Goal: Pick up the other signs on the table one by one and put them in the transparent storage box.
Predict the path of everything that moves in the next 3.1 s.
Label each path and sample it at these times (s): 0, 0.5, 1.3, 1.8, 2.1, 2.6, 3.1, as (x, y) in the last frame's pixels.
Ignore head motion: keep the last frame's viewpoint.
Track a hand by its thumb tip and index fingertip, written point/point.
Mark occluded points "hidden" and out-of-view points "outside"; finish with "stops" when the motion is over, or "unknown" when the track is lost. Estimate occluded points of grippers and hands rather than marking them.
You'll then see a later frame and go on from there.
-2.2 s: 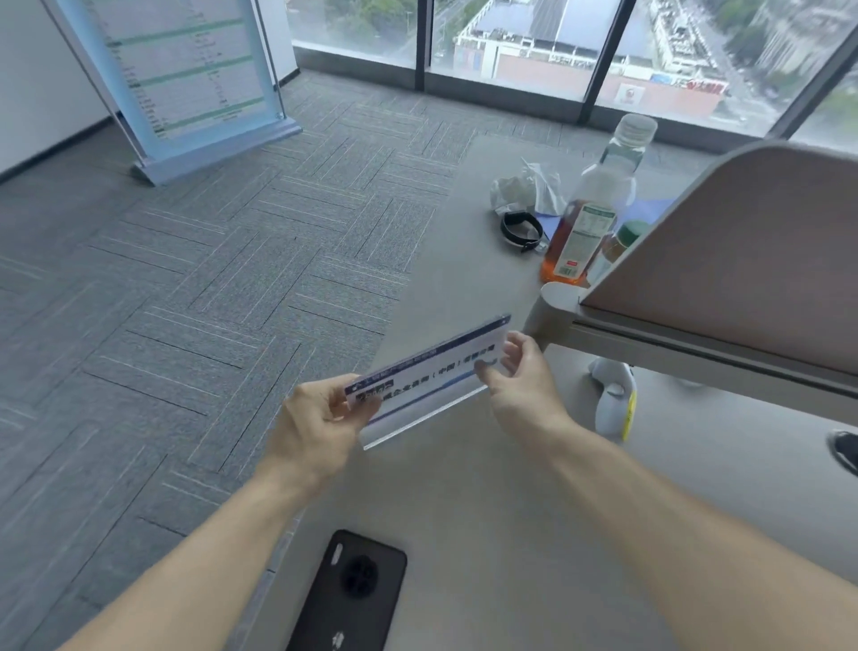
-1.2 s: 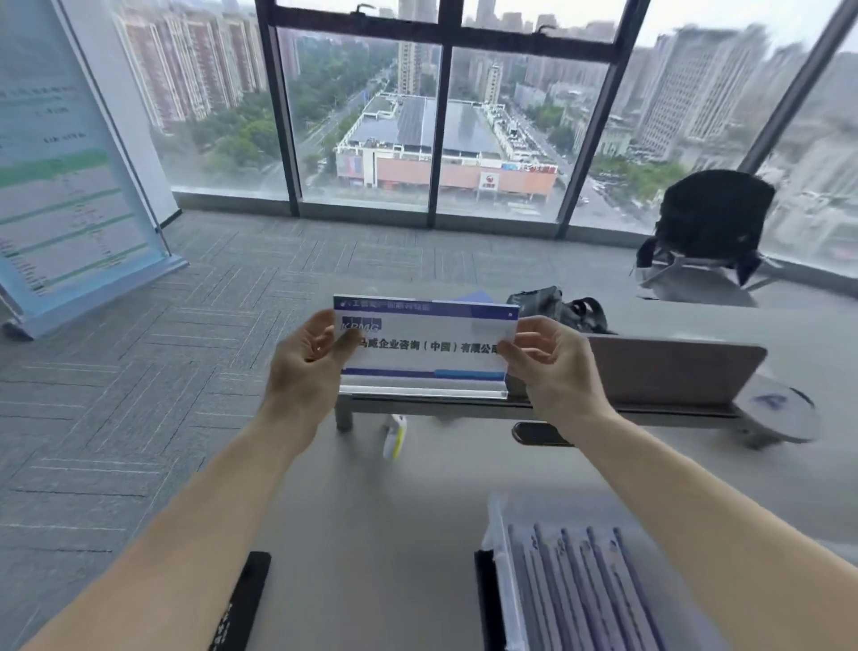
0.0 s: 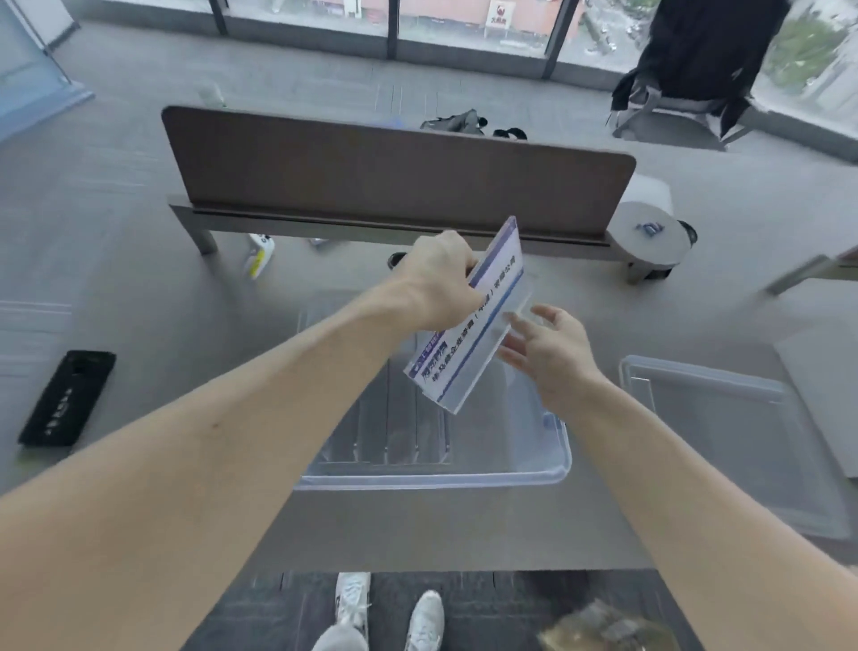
acrylic sign with blue and white card: (469, 317) (478, 382) (471, 391) (471, 393) stops
left hand: (474, 293)/(471, 305) (477, 375)/(477, 380) (473, 392)/(471, 388) (475, 375)/(470, 382) (463, 319)/(461, 317) (419, 227)/(429, 225) (327, 73)/(332, 28)
right hand: (508, 315)/(525, 309) (482, 384)/(486, 369) (474, 397)/(469, 401) (474, 390)/(469, 398) (491, 337)/(482, 338) (497, 274)/(485, 268) (570, 103)/(554, 71)

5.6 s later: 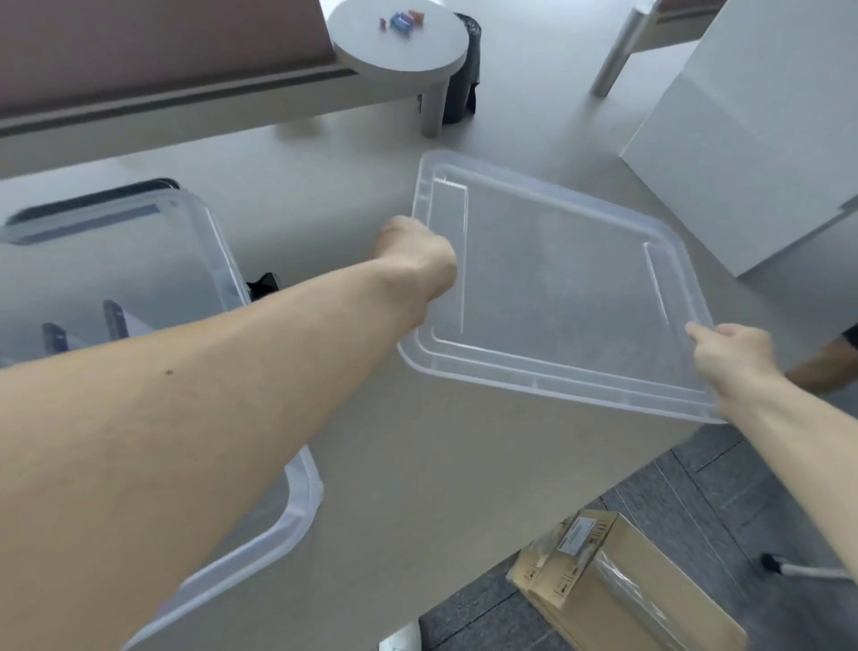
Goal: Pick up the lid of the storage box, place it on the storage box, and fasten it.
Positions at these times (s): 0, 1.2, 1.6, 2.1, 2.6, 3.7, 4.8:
transparent plastic box lid: (560, 285) outside hidden outside outside outside outside

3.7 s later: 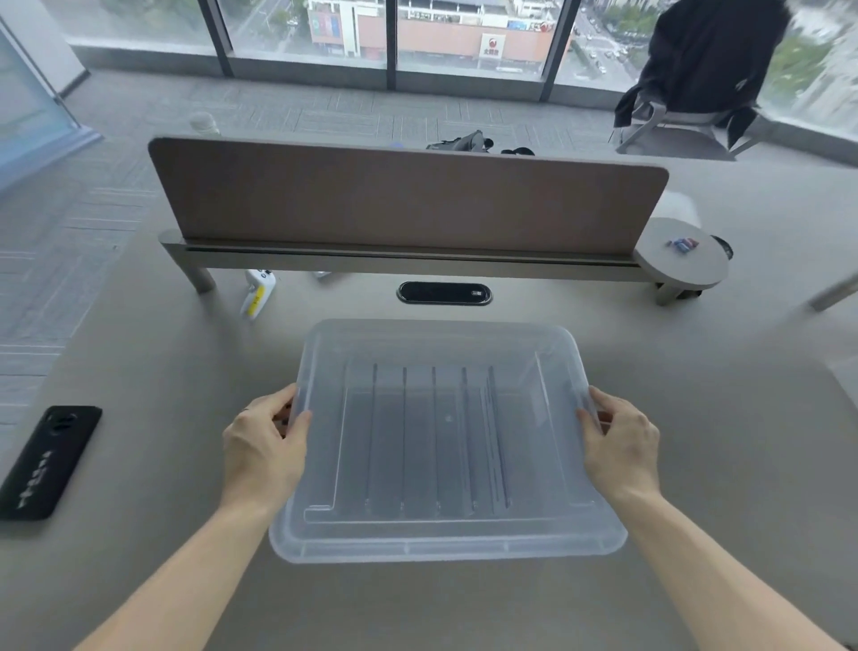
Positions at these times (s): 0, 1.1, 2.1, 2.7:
left hand: (306, 413)/(298, 386) (302, 393)/(296, 425) (433, 396)/(422, 340) (428, 412)/(418, 359)
right hand: (583, 411)/(588, 390) (580, 410)/(591, 436) (442, 397)/(464, 345) (444, 405)/(463, 364)

